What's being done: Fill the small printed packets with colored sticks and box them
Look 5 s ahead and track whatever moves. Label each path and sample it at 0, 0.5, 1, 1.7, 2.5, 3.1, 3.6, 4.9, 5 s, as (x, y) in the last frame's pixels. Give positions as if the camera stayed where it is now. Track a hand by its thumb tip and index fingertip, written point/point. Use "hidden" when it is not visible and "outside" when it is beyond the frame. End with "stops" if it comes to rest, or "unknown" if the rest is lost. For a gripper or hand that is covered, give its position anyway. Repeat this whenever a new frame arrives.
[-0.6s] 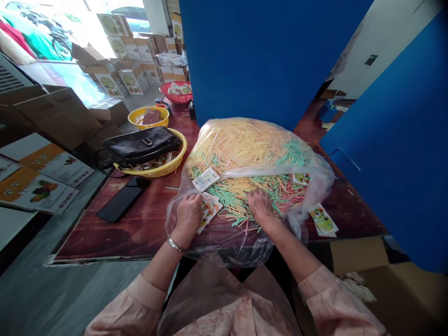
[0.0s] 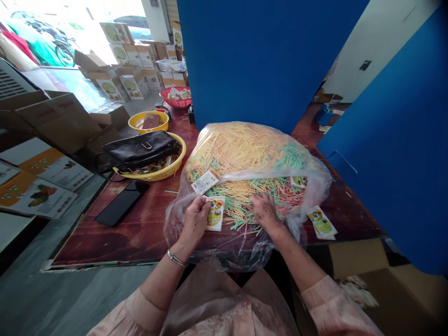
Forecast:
small printed packet: (215, 213) (225, 213) (232, 212) (238, 219) (242, 217) (238, 210) (309, 213) hidden hidden
bunch of colored sticks: (257, 192) (261, 194) (262, 191) (271, 183) (250, 192) hidden hidden hidden hidden
left hand: (213, 203)/(209, 206) (224, 207)/(220, 209) (230, 205)/(226, 207) (233, 209)/(233, 214) (241, 207)/(239, 210) (239, 200)/(237, 200) (226, 204)/(223, 201) (195, 209)/(197, 208) (193, 210)/(196, 208)
right hand: (253, 204)/(250, 204) (258, 196)/(253, 198) (258, 194)/(254, 194) (264, 188)/(261, 187) (250, 195)/(244, 186) (246, 202)/(242, 189) (310, 209)/(311, 203) (232, 204)/(231, 202) (233, 204)/(232, 202)

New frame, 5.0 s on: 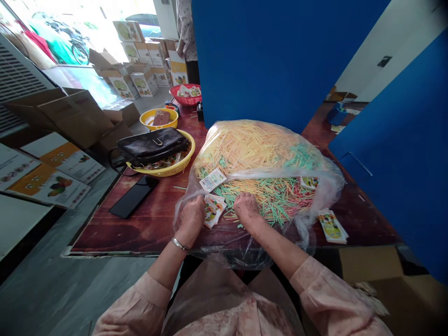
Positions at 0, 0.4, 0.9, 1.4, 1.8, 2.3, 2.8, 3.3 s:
small printed packet: (214, 209) (214, 210) (231, 218) (252, 223) (252, 218) (253, 215) (256, 216) (249, 199)
bunch of colored sticks: hidden hidden (261, 189) (274, 186) (259, 197) (258, 197) (254, 203) hidden
left hand: (202, 206)/(204, 204) (206, 201)/(206, 202) (229, 209)/(229, 213) (249, 214)/(244, 219) (247, 211)/(243, 214) (248, 209)/(245, 210) (250, 211)/(250, 210) (241, 191)/(241, 192)
right hand: (242, 202)/(240, 200) (243, 200)/(241, 199) (258, 190)/(257, 191) (267, 190)/(263, 189) (255, 200)/(251, 197) (259, 194)/(253, 189) (262, 191)/(245, 193) (255, 190)/(249, 182)

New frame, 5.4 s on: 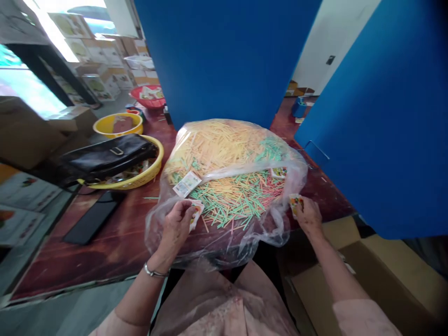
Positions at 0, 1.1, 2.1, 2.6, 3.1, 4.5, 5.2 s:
small printed packet: (195, 213) hidden (210, 215) (216, 218) (222, 220) (223, 217) (219, 203)
bunch of colored sticks: hidden hidden (240, 185) (240, 189) (241, 185) (231, 193) hidden
right hand: (300, 204)/(299, 198) (230, 200)/(227, 196) (238, 187)/(236, 183) (236, 191)/(236, 190) (239, 184)/(239, 180) (230, 194)/(225, 192) (235, 200)/(229, 194)

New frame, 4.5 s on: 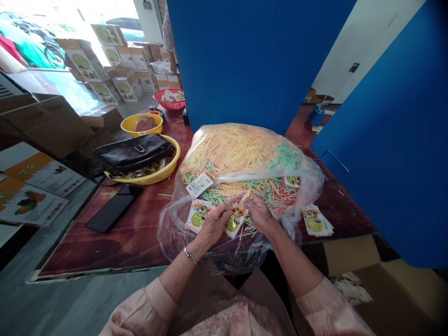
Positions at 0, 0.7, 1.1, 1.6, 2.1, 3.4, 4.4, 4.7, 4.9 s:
small printed packet: (234, 221) (232, 207) (226, 210) (239, 224) (286, 211) hidden hidden hidden hidden
small printed packet: (199, 216) (199, 216) (199, 216) (199, 216) (199, 216) (203, 215) (222, 221) (233, 225) (233, 223)
bunch of colored sticks: hidden hidden hidden hidden hidden hidden (243, 195) (247, 196) (252, 192)
left hand: (232, 213)/(233, 217) (227, 203)/(225, 203) (221, 206)/(221, 208) (234, 220)/(233, 223) (234, 216)/(233, 216) (195, 213)/(195, 211) (216, 213)/(213, 220) (232, 217)/(225, 219) (232, 216)/(227, 220)
right hand: (244, 199)/(239, 196) (247, 206)/(241, 199) (234, 228)/(233, 230) (250, 204)/(254, 198) (287, 211)/(283, 203) (231, 191)/(232, 189) (241, 194)/(240, 194) (243, 198)/(243, 199) (247, 197)/(246, 198)

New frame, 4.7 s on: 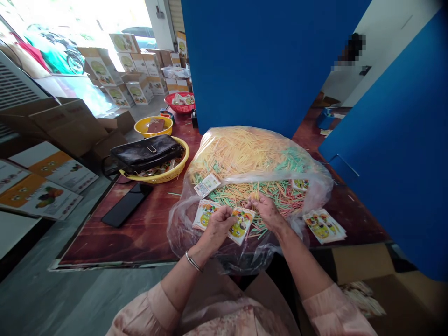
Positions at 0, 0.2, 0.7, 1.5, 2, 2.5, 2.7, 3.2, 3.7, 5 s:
small printed packet: (241, 225) (240, 223) (242, 226) (241, 227) (243, 221) (225, 213) (224, 219) (232, 226) (230, 227) (309, 218)
bunch of colored sticks: (255, 197) (260, 194) (267, 185) (252, 199) (242, 206) hidden hidden hidden hidden hidden
left hand: (240, 217)/(233, 219) (240, 216)/(234, 220) (237, 219)/(236, 225) (238, 218)/(238, 222) (240, 213)/(239, 217) (223, 205)/(221, 208) (221, 213)/(219, 215) (227, 220)/(225, 225) (226, 221)/(224, 225) (224, 215)/(223, 213)
right hand: (251, 199)/(250, 201) (255, 198)/(253, 200) (263, 191)/(258, 192) (249, 206)/(245, 205) (245, 203)/(236, 198) (256, 209)/(254, 212) (245, 211)/(246, 212) (256, 206)/(253, 205) (258, 222)/(253, 222) (314, 220)/(310, 214)

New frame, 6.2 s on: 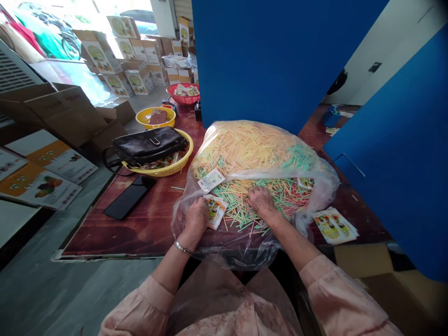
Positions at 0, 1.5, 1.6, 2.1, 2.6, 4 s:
small printed packet: (215, 211) (235, 213) (235, 215) (248, 220) (250, 224) (255, 215)
left hand: (205, 207)/(207, 204) (231, 206)/(229, 211) (232, 206)/(230, 209) (242, 213)/(238, 219) (245, 215)/(244, 222) (252, 211)/(249, 212)
right hand: (251, 197)/(251, 196) (260, 191)/(256, 193) (258, 191)/(255, 194) (265, 195)/(260, 194) (261, 199)/(255, 193) (266, 196)/(255, 190)

